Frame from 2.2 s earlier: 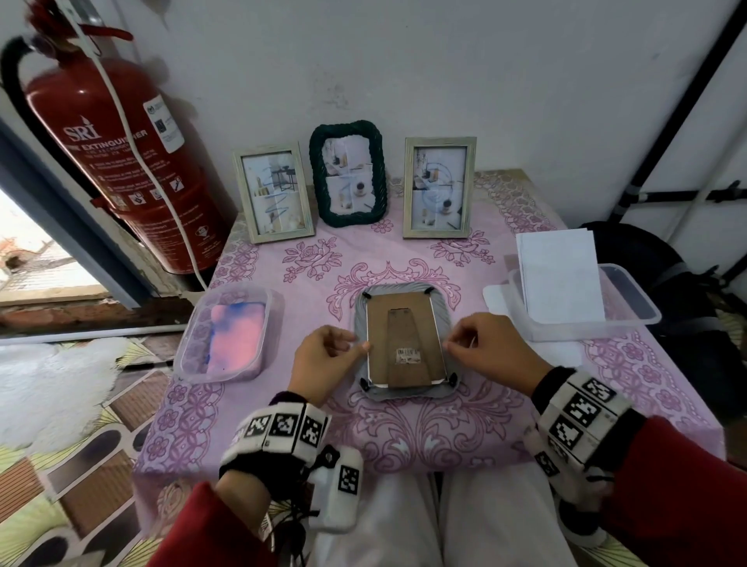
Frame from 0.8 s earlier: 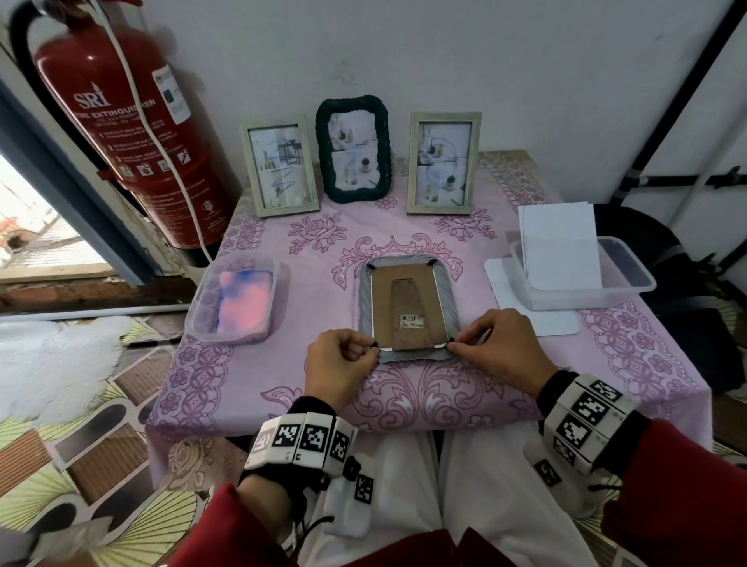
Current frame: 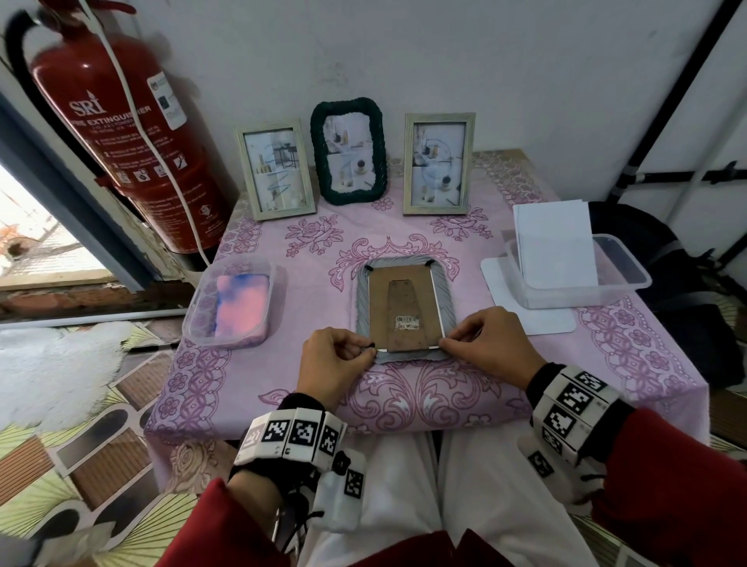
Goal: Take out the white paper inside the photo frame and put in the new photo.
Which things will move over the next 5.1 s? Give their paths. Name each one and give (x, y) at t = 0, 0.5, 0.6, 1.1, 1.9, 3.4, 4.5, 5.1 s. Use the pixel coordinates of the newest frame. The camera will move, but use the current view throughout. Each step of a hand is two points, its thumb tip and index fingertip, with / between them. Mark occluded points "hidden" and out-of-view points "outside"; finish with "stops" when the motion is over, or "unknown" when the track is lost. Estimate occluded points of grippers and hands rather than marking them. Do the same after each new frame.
gray woven photo frame: (404, 309) (406, 309) (407, 309) (406, 309) (406, 309) (405, 307) (425, 191) (419, 166)
left hand: (375, 349)/(371, 344) (375, 348)/(372, 343) (374, 347)/(371, 343) (378, 345)/(372, 336) (383, 351)/(371, 337) (373, 334)/(366, 325) (394, 248)/(384, 221) (405, 213)/(406, 199)
right hand: (440, 340)/(448, 344) (441, 347)/(447, 344) (441, 348)/(447, 344) (451, 335)/(446, 337) (437, 350)/(431, 317) (451, 332)/(435, 320) (411, 207)/(410, 176) (435, 167)/(443, 153)

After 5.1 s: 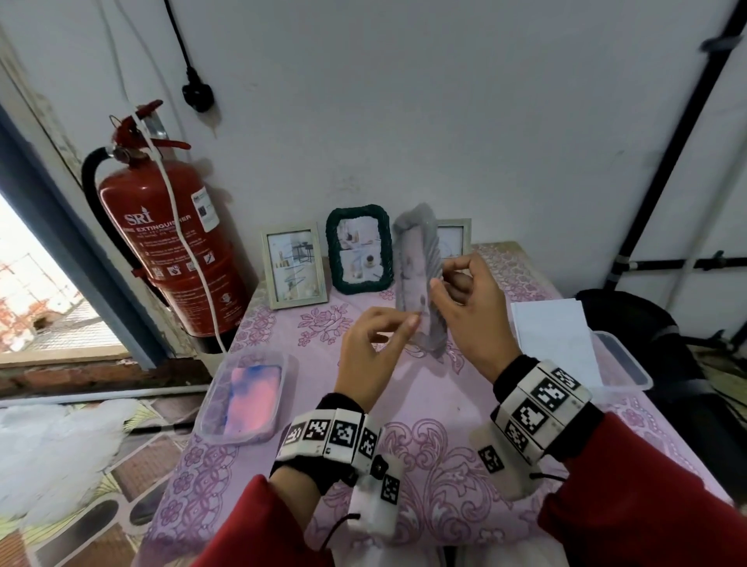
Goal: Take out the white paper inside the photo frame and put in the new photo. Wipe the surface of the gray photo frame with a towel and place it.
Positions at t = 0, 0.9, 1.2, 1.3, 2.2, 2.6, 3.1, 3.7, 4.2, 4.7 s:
gray woven photo frame: (420, 281) (402, 377) (397, 391) (397, 394) (397, 403) stops
pink and blue towel: (253, 399) (253, 399) (253, 399) (253, 399) (253, 399) (253, 399) (259, 399) (287, 355) (402, 398) (384, 400)
left hand: (409, 320)/(410, 307) (368, 373)/(354, 343) (367, 390)/(351, 360) (368, 393)/(351, 364) (352, 384)/(349, 363) (266, 370)/(265, 352) (268, 404)/(264, 377) (291, 346)/(297, 329) (410, 396)/(408, 378) (373, 440)/(365, 365)
right hand: (434, 282)/(441, 272) (427, 382)/(442, 338) (422, 397)/(435, 353) (422, 400)/(433, 355) (427, 404)/(425, 368) (428, 404)/(424, 369) (430, 404)/(425, 369) (430, 404)/(425, 370) (430, 406)/(425, 370) (391, 407)/(394, 376)

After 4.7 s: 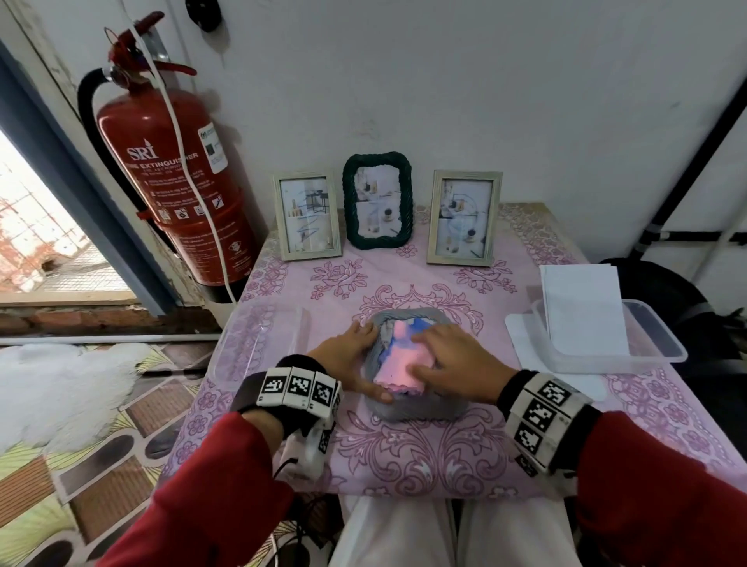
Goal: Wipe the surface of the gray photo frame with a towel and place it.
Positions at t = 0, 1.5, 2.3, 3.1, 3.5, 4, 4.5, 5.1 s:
pink and blue towel: (405, 358) (413, 382) (406, 371) (405, 384) (413, 335) (436, 378) (433, 386) (435, 378)
left hand: (388, 396)/(382, 322) (381, 411)/(386, 331) stops
right hand: (409, 365)/(412, 335) (430, 396)/(417, 386) (422, 381)/(406, 371) (421, 401)/(406, 388) (418, 340)/(403, 334) (453, 378)/(427, 379) (459, 386)/(430, 390) (452, 378)/(423, 377)

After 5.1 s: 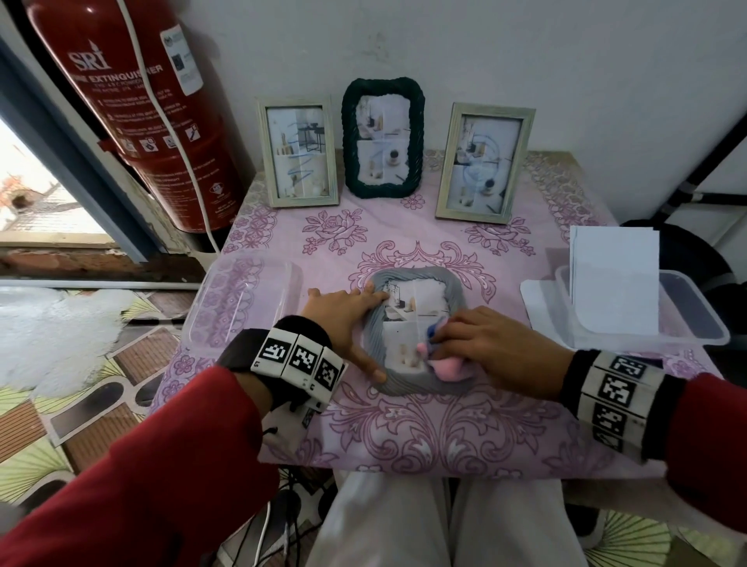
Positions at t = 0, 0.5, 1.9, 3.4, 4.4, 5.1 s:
pink and blue towel: (445, 357) (405, 330) (424, 332) (417, 312) (416, 321) (261, 265)
left hand: (382, 382)/(384, 293) (383, 383)/(384, 293) (382, 382)/(387, 292) (405, 311)/(388, 274) (399, 317)/(390, 284) (252, 280)/(251, 243)
right hand: (460, 352)/(427, 348) (408, 338)/(382, 320) (424, 330)/(417, 312) (430, 295)/(434, 271) (425, 281)/(437, 260) (445, 337)/(448, 299)

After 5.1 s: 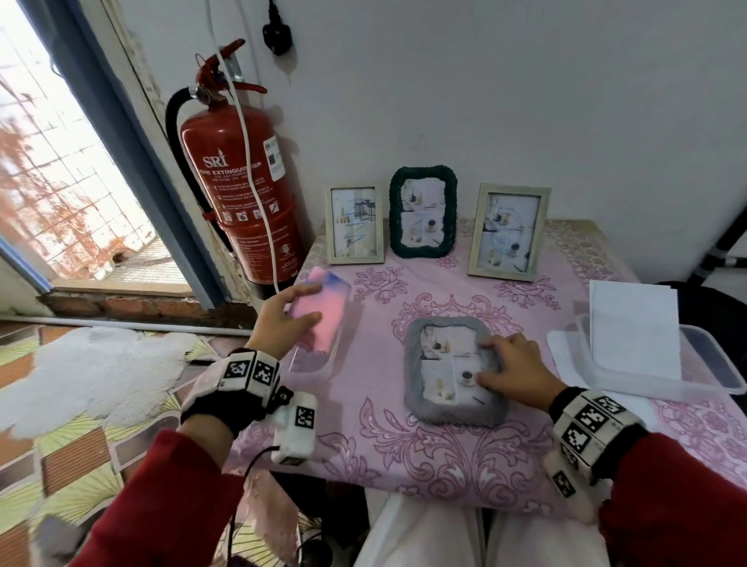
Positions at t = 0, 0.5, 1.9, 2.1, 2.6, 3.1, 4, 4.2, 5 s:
gray woven photo frame: (454, 368) (454, 369) (453, 368) (456, 360) (513, 315) (587, 232) (611, 176) (597, 188) (568, 220)
pink and blue towel: (321, 309) (314, 342) (302, 344) stops
left hand: (318, 317)/(319, 289) (314, 345)/(308, 315) (429, 356)/(403, 340) (437, 342)/(413, 320) (497, 301)/(475, 256) (570, 216)/(554, 161) (590, 158)/(581, 113) (576, 168)/(571, 130) (563, 210)/(554, 175)
right hand: (477, 376)/(479, 343) (475, 375)/(475, 346) (486, 377)/(492, 339) (493, 361)/(504, 326) (556, 310)/(574, 268) (642, 215)/(678, 166) (664, 137)/(682, 120) (645, 150)/(660, 137) (610, 191)/(621, 182)

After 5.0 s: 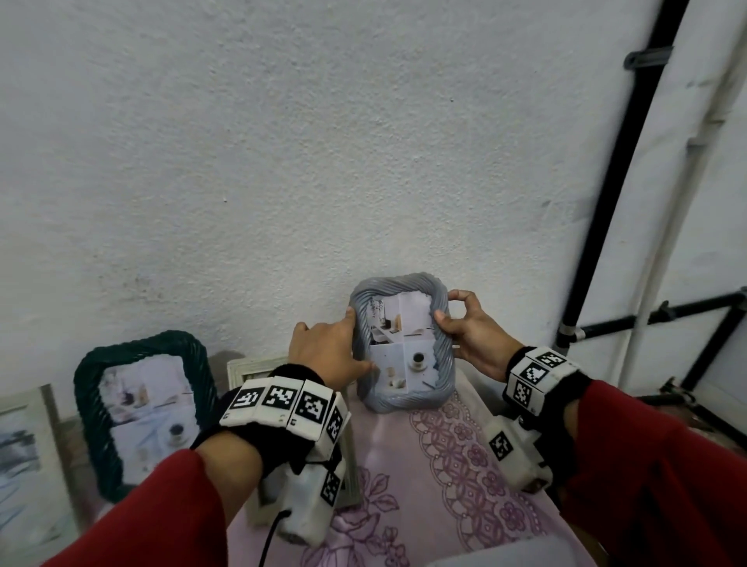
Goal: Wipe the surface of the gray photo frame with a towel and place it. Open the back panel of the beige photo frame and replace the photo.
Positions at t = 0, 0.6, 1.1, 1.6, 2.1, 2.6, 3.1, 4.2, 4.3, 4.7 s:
beige photo frame: (292, 438) (292, 438) (292, 438) (287, 440) (232, 477) outside outside hidden hidden hidden
left hand: (378, 358)/(356, 302) (371, 329)/(353, 295) (258, 351)/(251, 317) (257, 458)/(241, 407) (195, 482)/(181, 421) outside outside unknown
right hand: (432, 313)/(441, 298) (436, 301)/(470, 272) (382, 309)/(375, 294) (335, 410)/(338, 394) (302, 412)/(318, 378) outside/(170, 563) outside outside outside outside

